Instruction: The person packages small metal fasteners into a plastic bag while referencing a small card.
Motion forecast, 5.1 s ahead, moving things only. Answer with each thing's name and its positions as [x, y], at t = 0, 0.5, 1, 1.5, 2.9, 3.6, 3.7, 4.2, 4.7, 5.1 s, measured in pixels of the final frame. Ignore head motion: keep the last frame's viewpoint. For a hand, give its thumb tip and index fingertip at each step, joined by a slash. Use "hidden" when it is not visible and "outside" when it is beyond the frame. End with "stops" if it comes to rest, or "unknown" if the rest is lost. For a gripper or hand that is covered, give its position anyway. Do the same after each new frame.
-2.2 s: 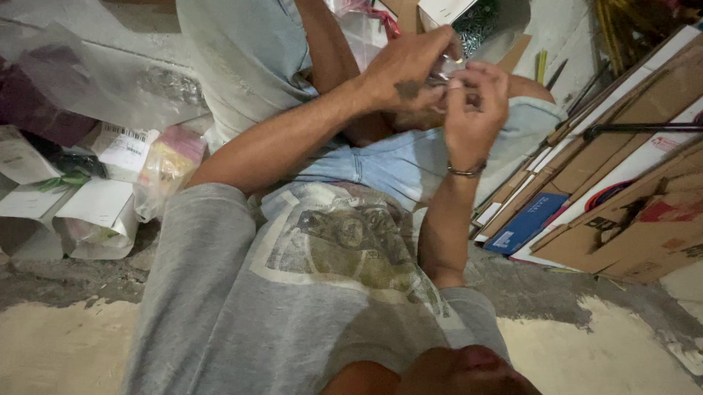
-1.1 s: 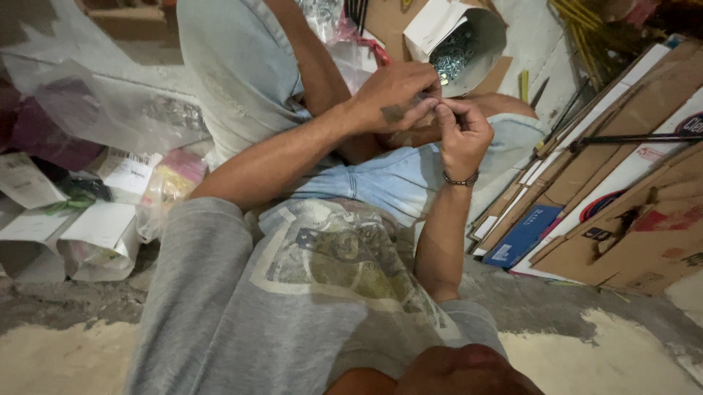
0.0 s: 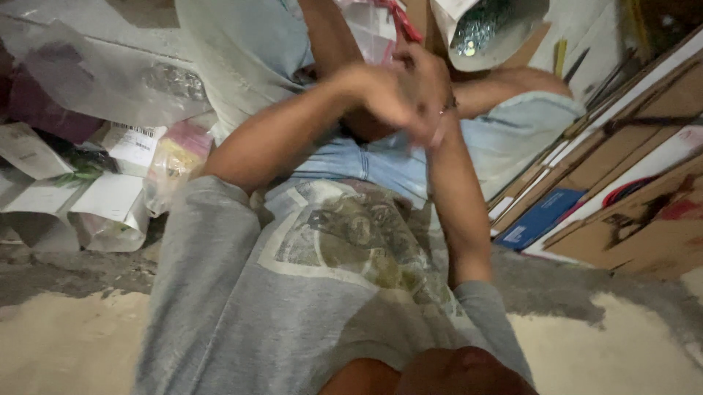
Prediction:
small clear zip bag: hidden hidden hidden [438, 88] [461, 49] [467, 47] [465, 47] [463, 46] [463, 53] [468, 54]
right hand: [396, 60]/[396, 51] [388, 44]/[397, 37] [405, 45]/[410, 26] [454, 66]/[464, 55] [466, 54]/[461, 66] [453, 58]/[454, 69] [448, 59]/[450, 73] [450, 53]/[450, 70] [448, 63]/[449, 74] [467, 75]/[467, 70]

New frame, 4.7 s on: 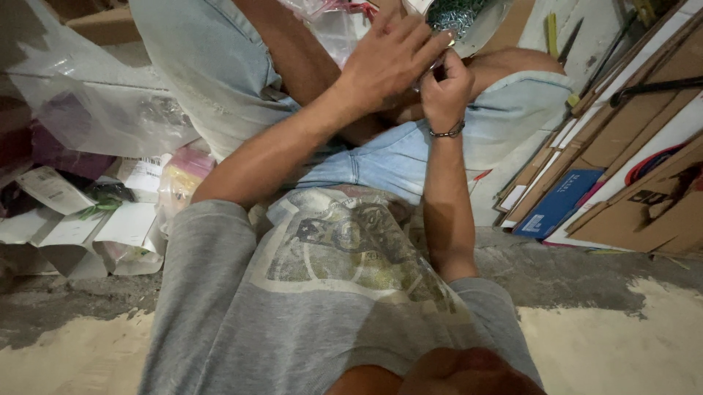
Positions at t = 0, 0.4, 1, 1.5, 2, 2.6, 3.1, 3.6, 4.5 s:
small clear zip bag: [442, 50] [446, 51] [419, 86] [420, 76] [416, 78] [418, 77] [413, 78] stops
handful of silver screws: hidden hidden hidden hidden hidden hidden [467, 27] [469, 30] [460, 50]
left hand: [426, 61]/[445, 35] [431, 79]/[439, 70] [427, 95]/[417, 63] [427, 87]/[417, 57] [424, 85]/[415, 57] [425, 85]/[414, 57] [423, 88]/[413, 60] [422, 85]/[413, 57] [418, 85]/[411, 56]
right hand: [430, 62]/[433, 73] [449, 71]/[448, 67] [432, 25]/outside [443, 13]/[443, 22] [442, 8]/[446, 8] [443, 18]/[443, 15] [473, 8]/[466, 5] [490, 10]/[467, 1] [464, 54]/[465, 24]

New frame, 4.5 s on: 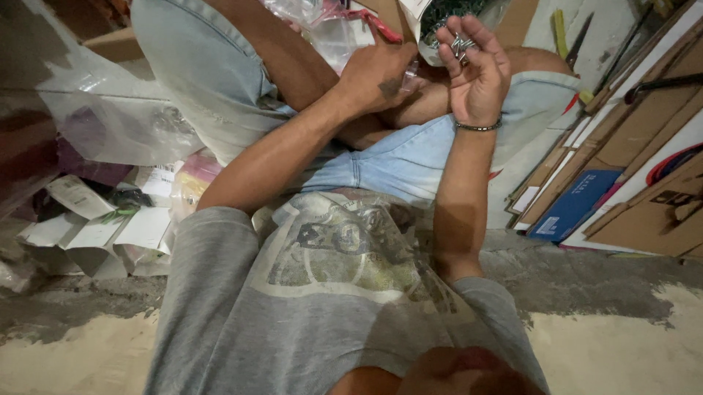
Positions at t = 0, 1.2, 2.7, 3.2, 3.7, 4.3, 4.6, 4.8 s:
left hand: [420, 83]/[412, 55] [418, 85]/[410, 50] [421, 86]/[411, 52] [420, 86]/[409, 58] [436, 94]/[419, 73] [428, 105]/[425, 89] [433, 106]/[425, 89] [436, 94]/[423, 75]
right hand: [466, 51]/[466, 20] [483, 46]/[473, 17] [489, 40]/[475, 15] [494, 40]/[475, 16] [462, 44]/[456, 43] [422, 80]/[408, 83] [422, 90]/[404, 87] [407, 86]/[411, 73]

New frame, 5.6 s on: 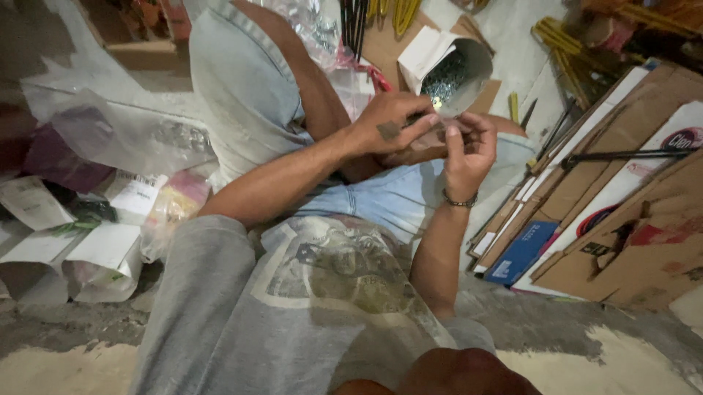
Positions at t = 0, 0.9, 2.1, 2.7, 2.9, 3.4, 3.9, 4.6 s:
left hand: [435, 118]/[431, 118] [434, 122]/[428, 122] [393, 166]/[390, 162] unknown
right hand: [455, 125]/[469, 114] [446, 126]/[447, 127] [423, 93]/[420, 93] [368, 112]/[376, 99] [366, 113]/[381, 94] [377, 100]/[385, 94] [431, 115]/[441, 103] [433, 108]/[430, 117]

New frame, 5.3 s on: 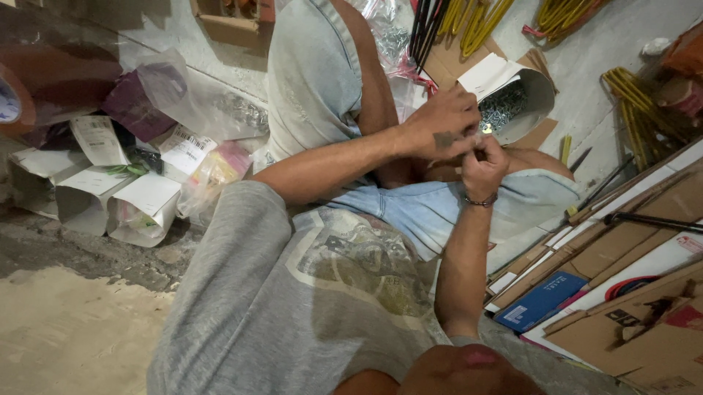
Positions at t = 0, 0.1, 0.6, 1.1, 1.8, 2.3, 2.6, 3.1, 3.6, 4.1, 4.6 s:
small clear zip bag: [483, 131] [484, 129] [485, 135] [488, 136] [459, 119] [460, 113] [462, 110] [453, 105] stops
handful of silver screws: hidden hidden hidden hidden hidden hidden hidden [501, 111] [523, 133] [525, 139] [542, 142]
left hand: [480, 143]/[469, 130] [481, 135]/[471, 125] [454, 162]/[496, 125] [479, 151]/[475, 148] [481, 128]/[462, 118] [481, 121]/[463, 114] [479, 117]/[462, 110] [481, 105]/[457, 110] [481, 111]/[458, 113] stops
right hand: [472, 138]/[473, 151] [470, 137]/[471, 151] [477, 137]/[478, 147] [488, 141]/[486, 145] [490, 84]/[494, 90] [489, 98]/[484, 105] [488, 107]/[485, 111] [504, 106]/[504, 102] [551, 113]/[526, 130] [550, 113]/[528, 133] [572, 127]/[549, 135]

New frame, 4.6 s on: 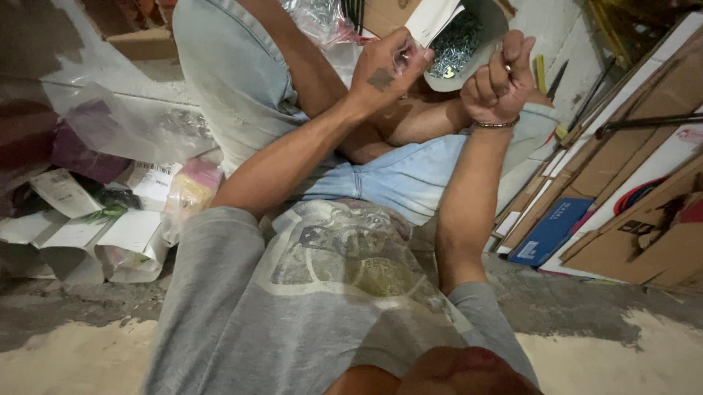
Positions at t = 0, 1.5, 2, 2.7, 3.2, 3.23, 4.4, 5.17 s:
handful of silver screws: [505, 69] hidden hidden [477, 61] [469, 68] [467, 67] [458, 64] [460, 62]
right hand: [534, 43]/[511, 59] [437, 47]/[438, 47] [450, 30]/[448, 33] [509, 41]/[482, 32] [468, 66]/[473, 43] [467, 64]/[471, 43] [455, 76]/[462, 38] [457, 72]/[461, 38]

